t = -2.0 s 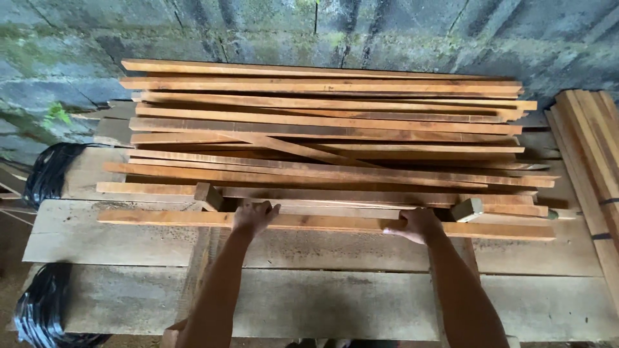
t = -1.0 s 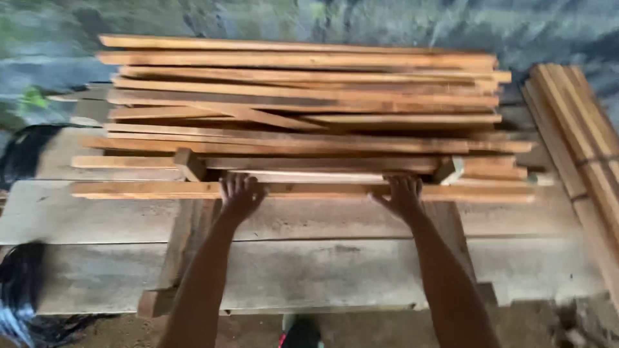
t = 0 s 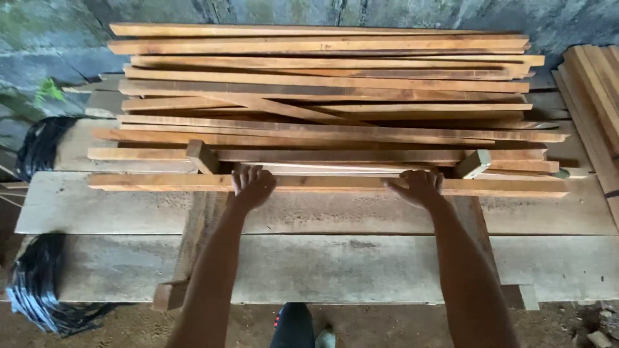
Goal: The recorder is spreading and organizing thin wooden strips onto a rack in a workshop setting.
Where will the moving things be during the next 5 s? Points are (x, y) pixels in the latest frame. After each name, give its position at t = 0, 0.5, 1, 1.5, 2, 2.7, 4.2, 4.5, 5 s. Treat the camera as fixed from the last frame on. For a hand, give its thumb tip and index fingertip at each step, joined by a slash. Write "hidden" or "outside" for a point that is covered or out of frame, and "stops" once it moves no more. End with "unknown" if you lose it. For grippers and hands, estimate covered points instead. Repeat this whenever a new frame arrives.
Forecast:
long reddish wooden strip: (340, 130) (340, 130) (340, 130) (340, 130) (340, 130) (340, 130) (340, 130) (340, 130) (344, 110)
left hand: (276, 182)/(264, 174) (279, 186)/(272, 180) (277, 187)/(272, 182) (279, 188)/(273, 183) (279, 189)/(273, 182) (278, 187)/(272, 182) (271, 166)/(266, 166) (268, 142)/(261, 131) (273, 136)/(263, 117)
right hand: (386, 185)/(400, 176) (387, 194)/(404, 184) (388, 190)/(402, 184) (386, 187)/(402, 182) (380, 176)/(401, 181) (383, 175)/(400, 178) (390, 156)/(406, 147) (397, 145)/(409, 129) (392, 136)/(409, 122)

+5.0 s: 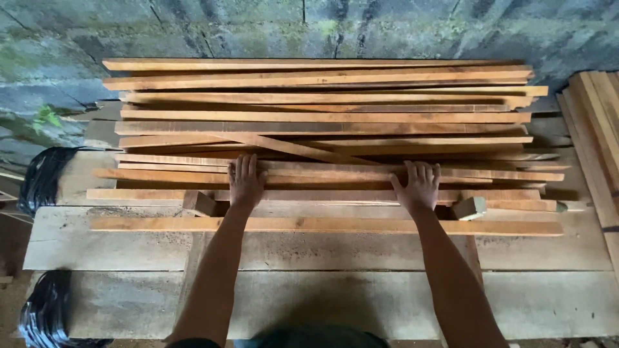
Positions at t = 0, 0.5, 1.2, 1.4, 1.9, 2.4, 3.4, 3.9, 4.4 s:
long reddish wooden strip: (339, 169) (335, 174) (329, 175) (327, 181) (330, 220) (327, 260) (332, 260) (327, 255) (329, 247)
left hand: (266, 176)/(254, 156) (265, 177)/(255, 163) (254, 177)/(247, 155) (241, 181)/(237, 169) (241, 227)/(237, 214) (266, 274)/(247, 257) (248, 271)/(250, 260) (248, 263)/(246, 258) (256, 257)/(249, 248)
right hand: (390, 176)/(407, 162) (388, 179)/(401, 166) (398, 185)/(409, 164) (416, 178)/(423, 171) (426, 224)/(428, 218) (397, 271)/(415, 253) (402, 271)/(406, 259) (396, 264)/(399, 254) (390, 255)/(400, 246)

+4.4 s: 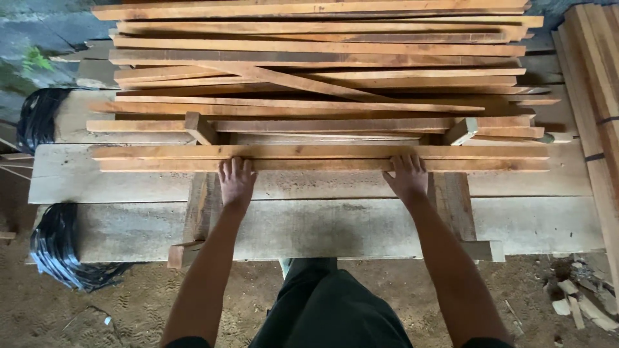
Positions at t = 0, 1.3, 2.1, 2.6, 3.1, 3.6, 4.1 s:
left hand: (256, 175)/(249, 164) (251, 176)/(255, 169) (253, 170)/(254, 166) (252, 178)/(250, 173) (270, 181)/(269, 146) (286, 172)/(273, 142) (277, 158)/(272, 145)
right hand: (383, 171)/(393, 160) (385, 170)/(387, 165) (389, 169)/(391, 161) (387, 172)/(386, 164) (376, 184)/(383, 147) (376, 179)/(379, 141) (364, 159)/(377, 143)

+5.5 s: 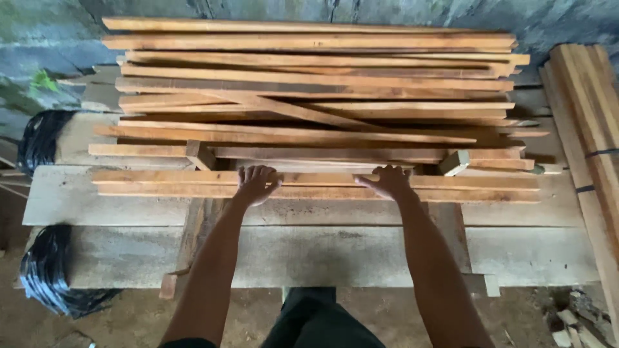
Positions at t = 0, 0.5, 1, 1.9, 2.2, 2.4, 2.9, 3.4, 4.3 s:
shorter brown wooden strip: (298, 131) (298, 131) (302, 132) (300, 135) (296, 129) (300, 125) (316, 132) (316, 163) (325, 195)
left hand: (279, 184)/(274, 171) (278, 182)/(273, 169) (261, 141)/(261, 141) (258, 141)/(245, 122) (261, 136)/(243, 120) (257, 133)/(244, 112) (256, 136)/(252, 123) (257, 163)/(251, 151) (274, 202)/(266, 189)
right hand: (356, 177)/(373, 174) (359, 178)/(374, 170) (380, 146)/(385, 145) (381, 146)/(394, 135) (389, 143)/(401, 131) (397, 139)/(412, 119) (400, 144)/(402, 119) (404, 169)/(410, 157) (392, 207)/(396, 193)

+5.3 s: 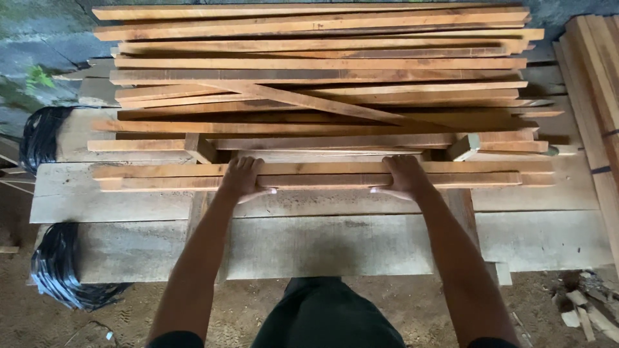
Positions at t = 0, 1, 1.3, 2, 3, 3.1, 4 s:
left hand: (272, 192)/(262, 163) (311, 190)/(302, 162) (318, 191)/(301, 167) (299, 154)/(293, 165) (297, 152)/(292, 159) (289, 138)/(281, 146) (295, 146)/(283, 132)
right hand: (378, 189)/(384, 162) (339, 188)/(349, 161) (337, 189)/(351, 165) (339, 189)/(350, 163) (349, 155)/(353, 151) (357, 148)/(363, 141) (359, 139)/(377, 128)

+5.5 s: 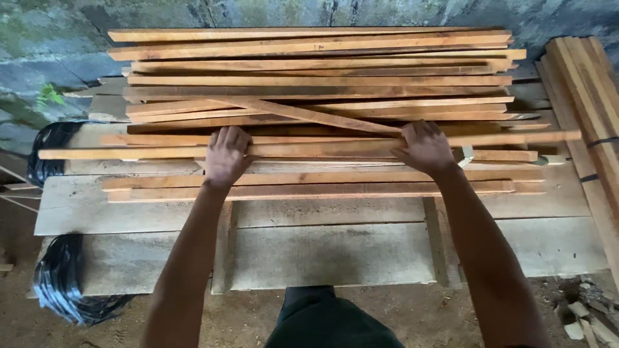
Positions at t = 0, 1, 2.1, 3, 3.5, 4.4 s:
thin orange-brown wooden strip: (311, 149) (308, 187) (312, 202) (316, 193) (318, 199) (309, 204)
left hand: (249, 156)/(247, 140) (272, 198)/(253, 186) (250, 208)/(243, 206) (275, 195)/(271, 165) (294, 195)/(280, 169) (278, 177)/(273, 179)
right hand: (393, 143)/(405, 134) (383, 193)/(389, 174) (380, 207)/(386, 200) (375, 199)/(389, 171) (363, 198)/(373, 173) (359, 199)/(370, 177)

